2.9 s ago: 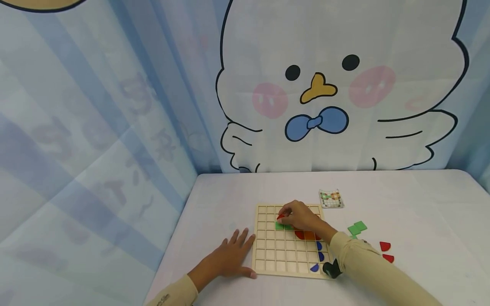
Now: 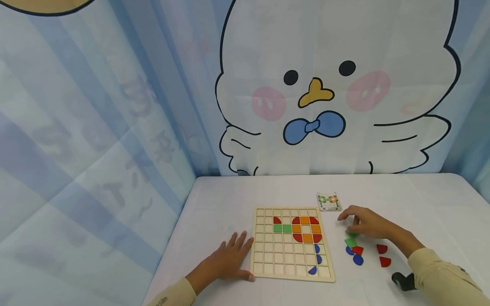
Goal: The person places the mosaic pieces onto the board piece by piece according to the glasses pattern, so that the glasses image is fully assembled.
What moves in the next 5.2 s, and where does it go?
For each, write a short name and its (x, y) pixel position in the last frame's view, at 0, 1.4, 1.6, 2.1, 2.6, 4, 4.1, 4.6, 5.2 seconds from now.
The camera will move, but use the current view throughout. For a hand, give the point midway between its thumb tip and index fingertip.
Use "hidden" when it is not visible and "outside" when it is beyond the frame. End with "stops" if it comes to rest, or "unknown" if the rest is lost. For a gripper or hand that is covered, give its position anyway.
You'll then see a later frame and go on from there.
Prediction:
green square mosaic piece: hidden (360, 229) (360, 230) (351, 226) (338, 224) (297, 212) (294, 213) (282, 218) (271, 220)
right hand: (340, 225) (360, 229) (359, 228) (348, 226) (335, 224) (297, 211) (295, 211) (283, 216) (272, 218)

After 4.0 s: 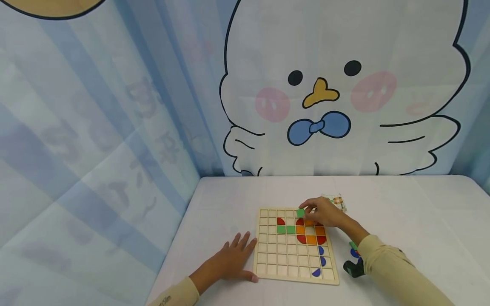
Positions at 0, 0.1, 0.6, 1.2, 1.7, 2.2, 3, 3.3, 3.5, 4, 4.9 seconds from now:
green square mosaic piece: (301, 213) (298, 214) (285, 219) (275, 221) stops
right hand: (301, 212) (299, 213) (287, 217) (276, 218) (273, 220) (273, 219) (289, 215) (317, 218) (335, 227) (360, 248) (361, 253)

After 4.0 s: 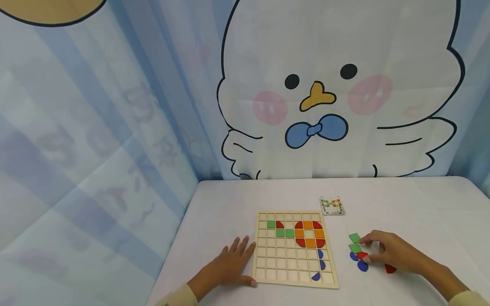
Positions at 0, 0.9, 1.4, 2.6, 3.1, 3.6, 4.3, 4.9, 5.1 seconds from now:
red quarter-circle mosaic piece: (362, 255) (362, 254) (363, 255) (352, 245) (327, 233) (306, 231) (280, 223) (268, 223) (266, 223)
right hand: (359, 250) (360, 256) (360, 256) (348, 247) (322, 235) (303, 232) (280, 223) (268, 222) (267, 223)

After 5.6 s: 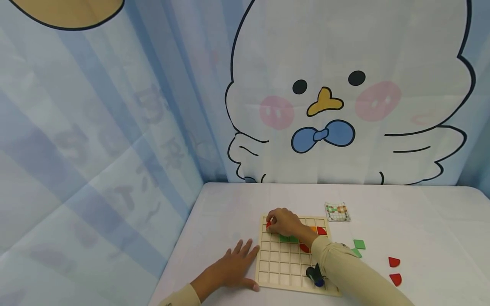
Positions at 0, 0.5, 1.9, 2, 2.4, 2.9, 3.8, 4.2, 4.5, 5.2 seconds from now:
green square mosaic piece: (359, 244) (359, 244) (359, 244) (359, 244) (359, 244) (359, 244) (360, 245) (361, 245) (358, 242) (334, 239)
right hand: (268, 226) (267, 227) (284, 226) (291, 225) (325, 232) (354, 241) (359, 245) (360, 244) (354, 240) (334, 238)

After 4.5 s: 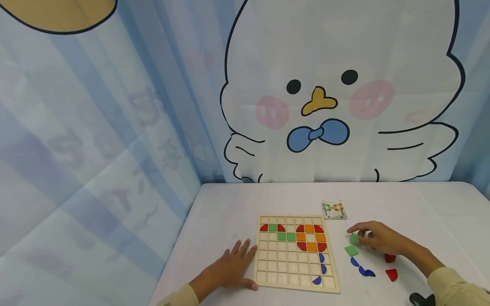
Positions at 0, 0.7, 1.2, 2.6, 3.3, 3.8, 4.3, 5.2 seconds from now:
green square mosaic piece: (354, 239) (331, 236) (315, 236) (273, 230) (264, 234) stops
right hand: (350, 237) (330, 236) (314, 233) (275, 229) (267, 235) (265, 235) (266, 235) (275, 234)

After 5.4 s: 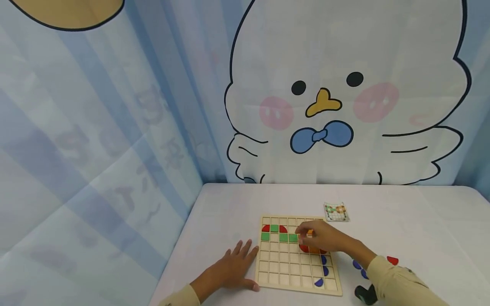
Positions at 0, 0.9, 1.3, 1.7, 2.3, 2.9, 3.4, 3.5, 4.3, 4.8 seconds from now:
red quarter-circle mosaic piece: (393, 260) (393, 260) (392, 260) (392, 261) (387, 256) (363, 248) (340, 245) (337, 245) (305, 247) (289, 245)
right hand: (298, 236) (382, 255) (389, 258) (388, 259) (380, 256) (359, 250) (337, 247) (332, 247) (304, 248) (290, 245)

